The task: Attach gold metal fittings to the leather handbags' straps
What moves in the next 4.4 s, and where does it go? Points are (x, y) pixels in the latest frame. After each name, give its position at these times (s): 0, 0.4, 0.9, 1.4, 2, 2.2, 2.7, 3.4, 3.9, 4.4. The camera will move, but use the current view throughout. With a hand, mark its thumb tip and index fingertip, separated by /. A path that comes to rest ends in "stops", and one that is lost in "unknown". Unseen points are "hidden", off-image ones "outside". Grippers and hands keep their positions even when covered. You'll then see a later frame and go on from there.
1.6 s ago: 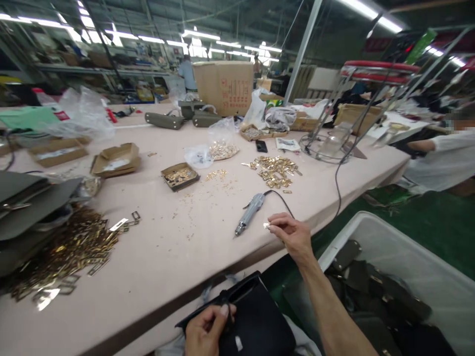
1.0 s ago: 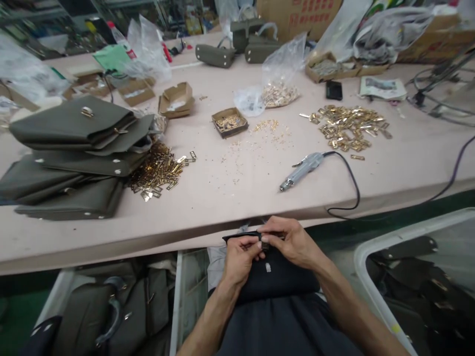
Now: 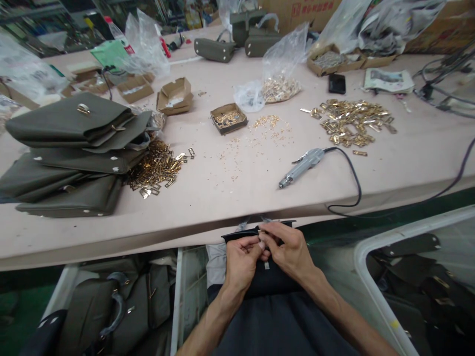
black leather handbag: (266, 269) (269, 267) (269, 268) (267, 271) (270, 273) (274, 274) (279, 273) (280, 272) (282, 273) (280, 276)
gold metal plate fitting: (262, 242) (265, 240) (265, 243) (264, 241) (265, 233) (265, 237) (268, 232) hidden hidden hidden
left hand: (269, 241)/(267, 238) (266, 241)/(266, 236) (270, 243)/(269, 240) (266, 239)/(267, 242) (267, 235)/(266, 239) (265, 235)/(263, 236) (270, 234)/(268, 230) (271, 234)/(272, 234) (275, 244)/(277, 237) (274, 242)/(274, 238)
right hand: (266, 234)/(259, 229) (266, 233)/(264, 235) (266, 234)/(261, 235) (272, 244)/(260, 239) (279, 247)/(264, 240) (276, 238)/(268, 240) (271, 229)/(268, 234) (267, 230)/(269, 234) (267, 229)/(272, 237) (270, 226)/(275, 236)

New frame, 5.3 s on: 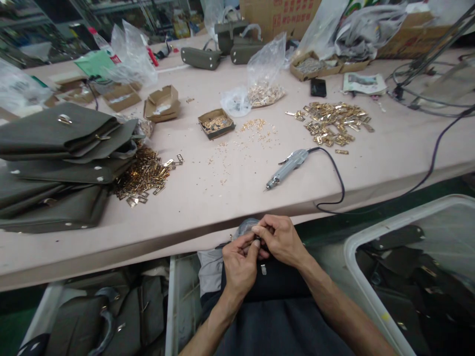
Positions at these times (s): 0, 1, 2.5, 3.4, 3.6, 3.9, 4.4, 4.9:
left hand: (260, 240)/(261, 234) (259, 236)/(256, 227) (258, 236)/(256, 232) (256, 237)/(256, 230) (257, 238)/(257, 236) (255, 239)/(256, 238) (258, 241)/(260, 240) (256, 241)/(257, 245)
right hand: (254, 227)/(260, 236) (252, 220)/(257, 228) (260, 229)/(256, 222) (262, 230)/(258, 232) (260, 234)/(257, 235) (259, 241)/(255, 241) stops

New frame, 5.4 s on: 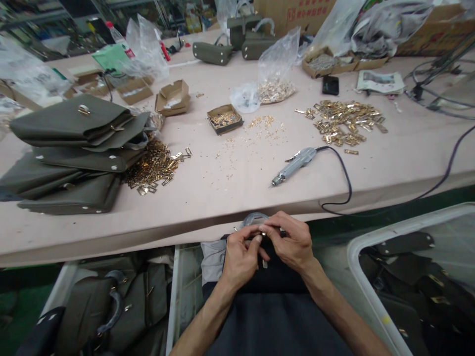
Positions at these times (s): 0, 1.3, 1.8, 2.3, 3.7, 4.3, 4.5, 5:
black leather handbag: (267, 272) (268, 270) (263, 272) (242, 274) (231, 257) (234, 250) stops
gold metal plate fitting: (263, 233) (263, 233) hidden hidden (221, 217) stops
left hand: (265, 234)/(265, 228) (268, 234)/(267, 232) (256, 238)/(257, 243) (241, 235)/(245, 239) (222, 218)/(225, 219) stops
right hand: (265, 228)/(263, 229) (267, 224)/(266, 227) (247, 227)/(249, 235) (233, 225)/(237, 234) (179, 169)/(181, 165) (189, 161)/(191, 157) (180, 165)/(182, 154) (177, 169)/(179, 172)

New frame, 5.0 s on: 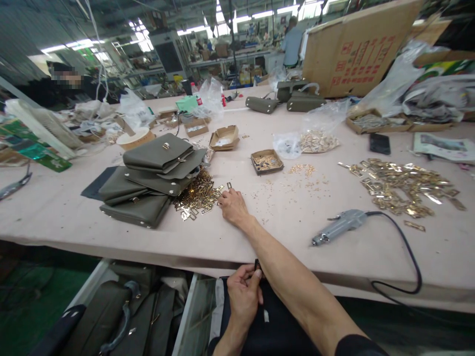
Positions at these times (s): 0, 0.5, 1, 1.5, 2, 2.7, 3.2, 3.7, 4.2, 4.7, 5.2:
black leather handbag: (269, 316) (269, 317) (265, 326) (268, 334) (269, 336) (271, 335) (271, 336) (273, 335) (275, 340) (279, 348) (281, 341)
gold rectangular frame fitting: (220, 202) (219, 210) (232, 237) (258, 279) (260, 276) (264, 275) (263, 279) (264, 279) (264, 277) hidden hidden
left hand: (261, 269)/(260, 270) (261, 270)/(261, 270) (258, 273)/(258, 271) (261, 280)/(264, 275) (262, 281)/(265, 277) (265, 283)/(269, 274) (265, 287)/(268, 273) (267, 283)/(270, 275) (269, 283)/(266, 269) (273, 287)/(272, 274) (270, 296)/(275, 285)
right hand: (221, 204)/(221, 205) (220, 209)/(223, 212) (236, 231)/(235, 234) (263, 271)/(259, 271) (263, 270)/(262, 272) (267, 268)/(267, 271) (266, 270)/(263, 275) (267, 272)/(264, 281) (269, 269)/(266, 272) (269, 275)/(265, 278) (270, 288)/(266, 291)

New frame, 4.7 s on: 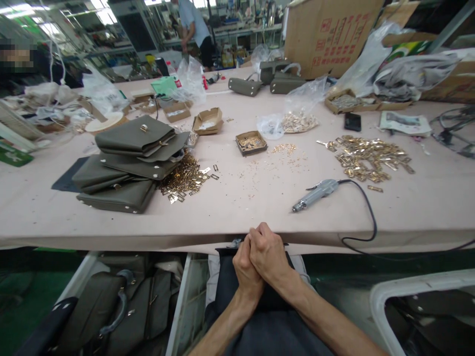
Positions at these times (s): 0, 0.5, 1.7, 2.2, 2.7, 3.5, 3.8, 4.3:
black leather handbag: (263, 291) (264, 284) (260, 281) (260, 281) (259, 280) (260, 273) (257, 278) (257, 278)
gold rectangular frame fitting: hidden hidden (248, 245) (247, 243) (248, 245) (248, 232) stops
left hand: (258, 247)/(257, 237) (255, 254)/(259, 245) (248, 245)/(253, 244) (250, 243)/(253, 243) (250, 243)/(255, 253) (250, 232)/(252, 233) (249, 232)/(253, 236) (249, 232)/(253, 239)
right hand: (255, 238)/(251, 241) (254, 246)/(251, 249) (248, 239)/(243, 244) (250, 237)/(246, 243) (247, 243)/(245, 243) (270, 216)/(268, 208) (314, 185)/(340, 186) (315, 183)/(324, 184)

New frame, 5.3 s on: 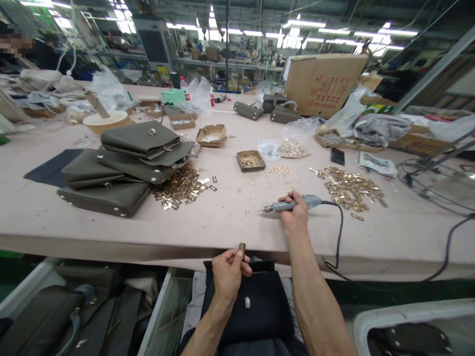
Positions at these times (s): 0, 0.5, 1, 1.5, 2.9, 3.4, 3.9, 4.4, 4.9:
gray electric screwdriver: (292, 204) (290, 202) (289, 203) (291, 203) (293, 209) (284, 227) (280, 229) (274, 230) (260, 227)
right hand: (293, 189)/(295, 194) (292, 187)/(294, 194) (293, 187)/(293, 195) (292, 189)/(294, 196) (293, 194)/(295, 200) (277, 212)/(282, 214) (271, 215)/(276, 215) (258, 220)/(263, 219) (236, 233)/(241, 228)

